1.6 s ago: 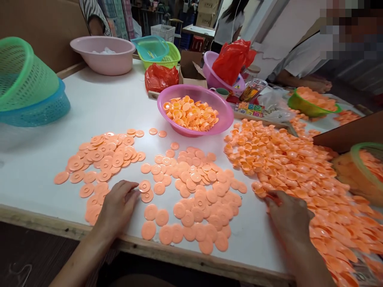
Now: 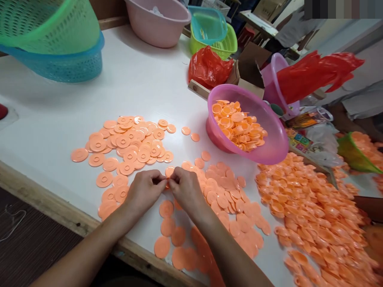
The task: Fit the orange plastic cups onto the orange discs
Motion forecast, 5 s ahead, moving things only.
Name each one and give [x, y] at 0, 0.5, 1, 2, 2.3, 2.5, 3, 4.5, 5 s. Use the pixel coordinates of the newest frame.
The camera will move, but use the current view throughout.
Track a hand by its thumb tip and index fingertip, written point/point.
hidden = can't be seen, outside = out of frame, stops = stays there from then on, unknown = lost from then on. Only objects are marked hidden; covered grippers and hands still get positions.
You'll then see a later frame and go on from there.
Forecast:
orange plastic disc: [168, 184] [195, 171] hidden hidden hidden hidden hidden hidden hidden
orange plastic cup: [168, 182] [196, 168] hidden hidden hidden hidden hidden hidden hidden
orange plastic disc: [166, 209] [166, 209] [166, 198] [162, 184] [162, 184] [164, 184] [163, 185] [205, 174] hidden
orange plastic cup: hidden hidden [281, 221] [223, 209] [192, 195] [191, 195] [168, 186] [207, 171] hidden
left hand: [165, 180]/[165, 187] [161, 190]/[161, 187] [171, 203]/[169, 191] [163, 189]/[163, 179] [163, 188]/[162, 179] [161, 188]/[164, 181] [160, 188]/[165, 183] unknown
right hand: [173, 181]/[173, 185] [201, 162]/[201, 165] [288, 217]/[286, 213] [226, 204]/[224, 205] [195, 194]/[192, 197] [195, 193]/[192, 194] [176, 186]/[171, 186] [217, 173]/[209, 167] [291, 248]/[280, 236]

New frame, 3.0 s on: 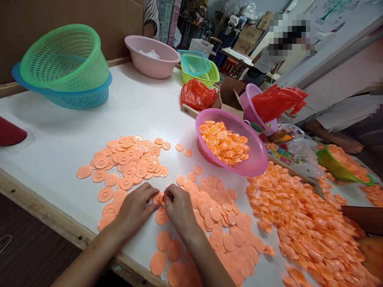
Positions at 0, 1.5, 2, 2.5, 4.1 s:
orange plastic disc: [158, 199] [191, 186] hidden hidden hidden
orange plastic cup: [163, 199] [193, 183] hidden hidden hidden
orange plastic disc: [162, 216] [162, 216] [161, 215] [160, 214] [157, 208]
orange plastic cup: [269, 251] [269, 251] [269, 251] [275, 254] [156, 206]
right hand: [170, 199]/[166, 200] [201, 184]/[195, 180] [283, 261]/[273, 250] [280, 252]/[270, 249] [161, 217]/[157, 217]

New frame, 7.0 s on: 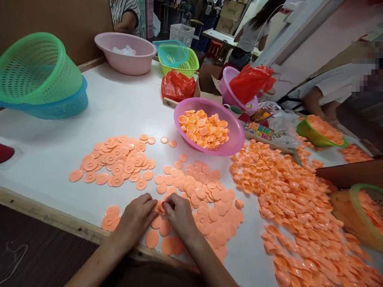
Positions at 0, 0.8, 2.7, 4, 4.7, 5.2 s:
orange plastic disc: [156, 222] [156, 222] hidden [143, 197] [149, 201] [158, 202]
orange plastic cup: hidden hidden [239, 205] [151, 196] [153, 200] [157, 197]
right hand: [166, 204]/[163, 208] [162, 205]/[159, 211] [241, 203]/[242, 200] [154, 199]/[148, 202] [152, 203]/[148, 204] [158, 205]/[151, 207]

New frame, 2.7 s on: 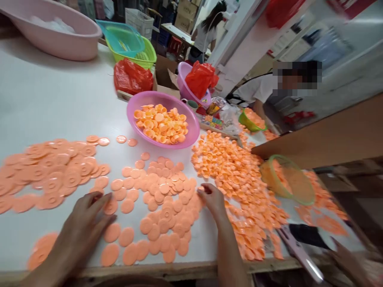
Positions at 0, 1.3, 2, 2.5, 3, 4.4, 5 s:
orange plastic disc: hidden [97, 211] [103, 213] [110, 211] [125, 212] hidden hidden
orange plastic cup: [200, 191] [106, 206] [109, 210] [113, 205] [124, 208] hidden hidden
orange plastic cup: hidden hidden hidden hidden hidden [227, 203] [108, 207]
right hand: [201, 189]/[203, 186] [109, 209]/[102, 214] [108, 215]/[102, 217] [112, 215]/[105, 219] [134, 209]/[125, 203] [223, 201]/[222, 202] [117, 205]/[113, 209]

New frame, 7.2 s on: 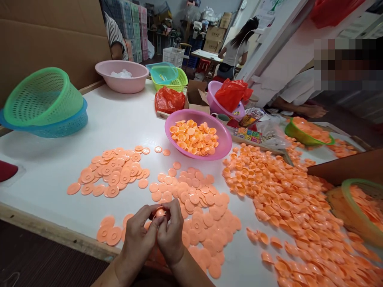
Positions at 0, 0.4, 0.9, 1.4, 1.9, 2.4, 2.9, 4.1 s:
orange plastic disc: [160, 213] [184, 153] hidden hidden hidden hidden hidden hidden
orange plastic cup: [160, 214] [184, 150] hidden hidden hidden hidden hidden hidden
orange plastic disc: hidden hidden hidden hidden hidden [157, 217] [174, 237] [181, 240]
bunch of plain orange discs: [200, 219] [200, 219] [197, 225] [182, 191] [182, 181] [184, 185] stops
left hand: [159, 215]/[162, 209] [122, 198]/[125, 192] [135, 232]/[142, 209] [136, 215]/[139, 199] [132, 227]/[135, 207] [137, 215]/[136, 220] [144, 215]/[144, 217] [180, 237]/[179, 243]
right hand: [163, 215]/[160, 212] [185, 161]/[187, 151] [195, 237]/[206, 211] [168, 204]/[175, 182] [157, 202]/[153, 194] [159, 236]/[154, 227] [197, 231]/[190, 227] [215, 234]/[215, 232]

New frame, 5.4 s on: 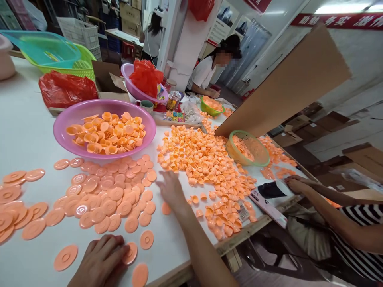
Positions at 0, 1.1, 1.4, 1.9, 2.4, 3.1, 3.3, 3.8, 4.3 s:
orange plastic disc: [129, 254] [126, 254] [144, 240] [143, 240] [146, 231] [140, 236] [133, 204] hidden hidden
orange plastic cup: hidden [169, 205] [151, 238] [146, 239] [147, 230] [140, 232] [134, 201] hidden hidden
orange plastic cup: hidden hidden [176, 215] [176, 215] [176, 215] [175, 214] [178, 212] [137, 247] [131, 246]
left hand: [126, 257]/[130, 254] [122, 258]/[126, 247] [135, 246]/[134, 249] [137, 239]/[143, 242] [142, 235]/[141, 245] [141, 236]/[143, 228] [136, 202]/[134, 195] [117, 216]/[119, 223] [118, 249]/[121, 255]
right hand: [158, 180]/[159, 170] [172, 199]/[167, 200] [154, 232]/[153, 236] [150, 236]/[149, 243] [150, 235]/[149, 241] [173, 217]/[170, 213] [180, 208]/[176, 207] [139, 238]/[138, 244] [132, 244]/[132, 253]

